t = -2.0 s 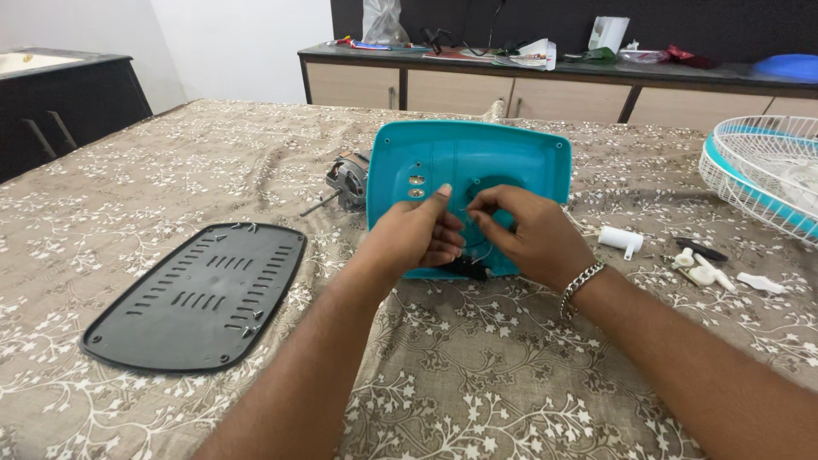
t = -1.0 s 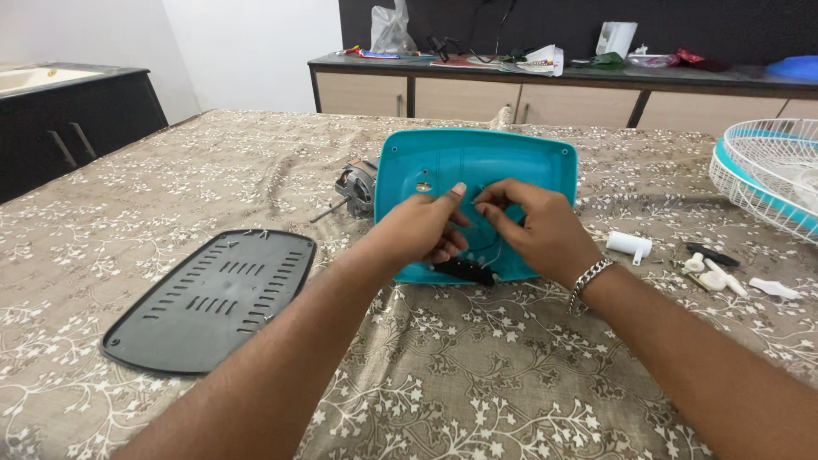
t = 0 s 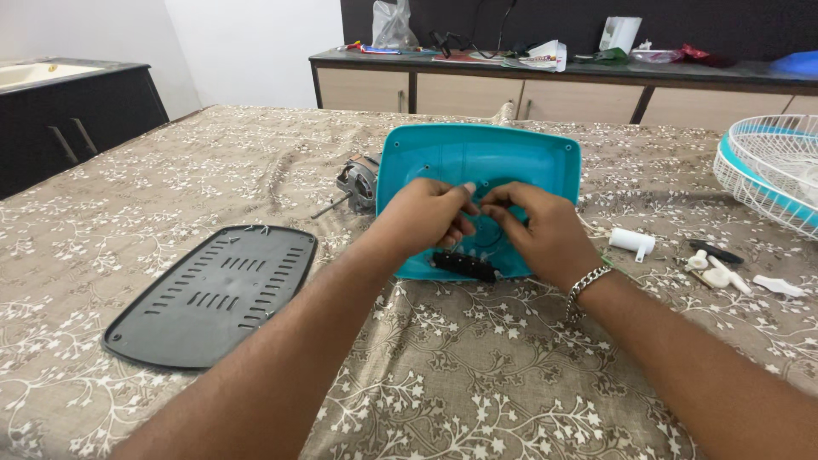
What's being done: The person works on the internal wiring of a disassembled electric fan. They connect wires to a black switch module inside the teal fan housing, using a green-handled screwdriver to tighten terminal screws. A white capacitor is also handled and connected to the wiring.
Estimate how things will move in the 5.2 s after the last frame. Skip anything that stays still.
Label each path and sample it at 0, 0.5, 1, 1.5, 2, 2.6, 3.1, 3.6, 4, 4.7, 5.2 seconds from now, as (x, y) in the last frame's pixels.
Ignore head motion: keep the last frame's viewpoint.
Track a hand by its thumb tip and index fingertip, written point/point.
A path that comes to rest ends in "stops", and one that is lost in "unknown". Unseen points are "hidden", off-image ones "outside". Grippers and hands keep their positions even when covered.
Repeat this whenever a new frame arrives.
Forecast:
left hand: (474, 188)/(472, 218) (476, 204)/(479, 224) (464, 178)/(457, 212) (476, 209)/(481, 226) (474, 190)/(471, 223) (471, 216)/(466, 213) (474, 203)/(484, 228) (481, 214)/(466, 212) (474, 202)/(483, 226) (474, 196)/(472, 222) (482, 210)/(485, 226)

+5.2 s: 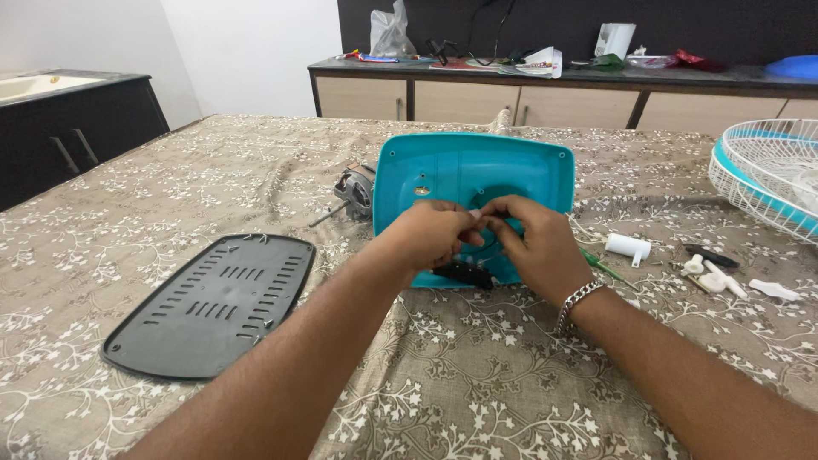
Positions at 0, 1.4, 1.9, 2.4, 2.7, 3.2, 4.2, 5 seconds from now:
left hand: (476, 215)/(479, 230) (460, 204)/(472, 235) (471, 221)/(469, 232) (465, 212)/(480, 233) (472, 219)/(479, 234) (464, 198)/(472, 232) (465, 202)/(479, 234) (469, 215)/(454, 229)

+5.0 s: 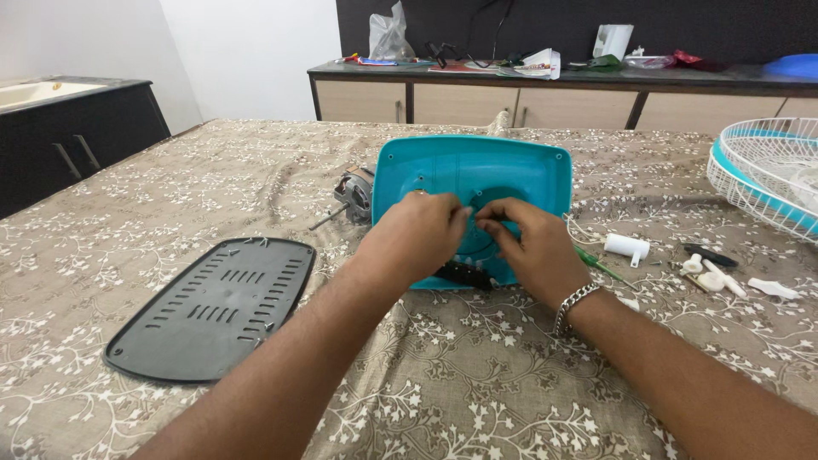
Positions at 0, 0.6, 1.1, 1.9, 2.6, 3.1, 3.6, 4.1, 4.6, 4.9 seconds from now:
left hand: (468, 214)/(453, 229) (476, 218)/(478, 234) (463, 212)/(478, 238) (468, 207)/(463, 231) (468, 229)/(459, 230) (461, 210)/(472, 235) (466, 219)/(475, 234) (468, 211)/(452, 220) (462, 217)/(472, 233) (470, 217)/(472, 232)

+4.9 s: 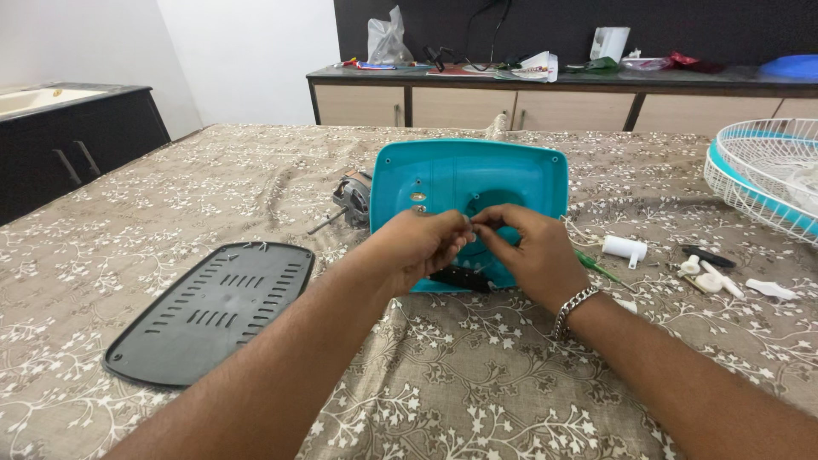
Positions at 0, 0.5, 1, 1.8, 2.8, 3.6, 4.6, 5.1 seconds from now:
left hand: (467, 218)/(469, 234) (459, 215)/(444, 221) (454, 219)/(472, 237) (463, 218)/(471, 233) (462, 228)/(458, 228) (453, 229)/(452, 229) (464, 222)/(455, 218) (439, 275)/(422, 244)

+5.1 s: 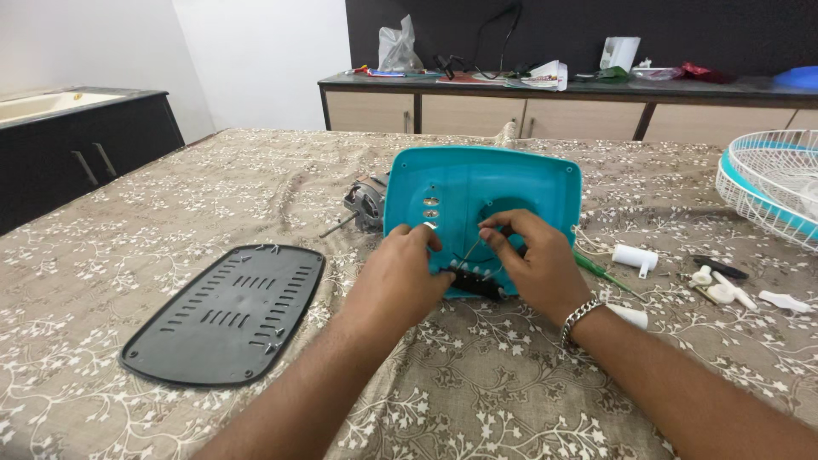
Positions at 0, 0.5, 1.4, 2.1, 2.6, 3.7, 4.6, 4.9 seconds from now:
black switch module: (474, 284) (475, 281) (453, 248) (467, 243) (462, 245) (462, 226) (461, 241) (462, 240)
left hand: (447, 280)/(430, 249) (461, 291)/(441, 261) (441, 231)/(438, 219) (451, 219)/(444, 209) (465, 239)/(445, 221) (468, 222)/(441, 196) (465, 235)/(438, 208) (466, 236)/(438, 210)

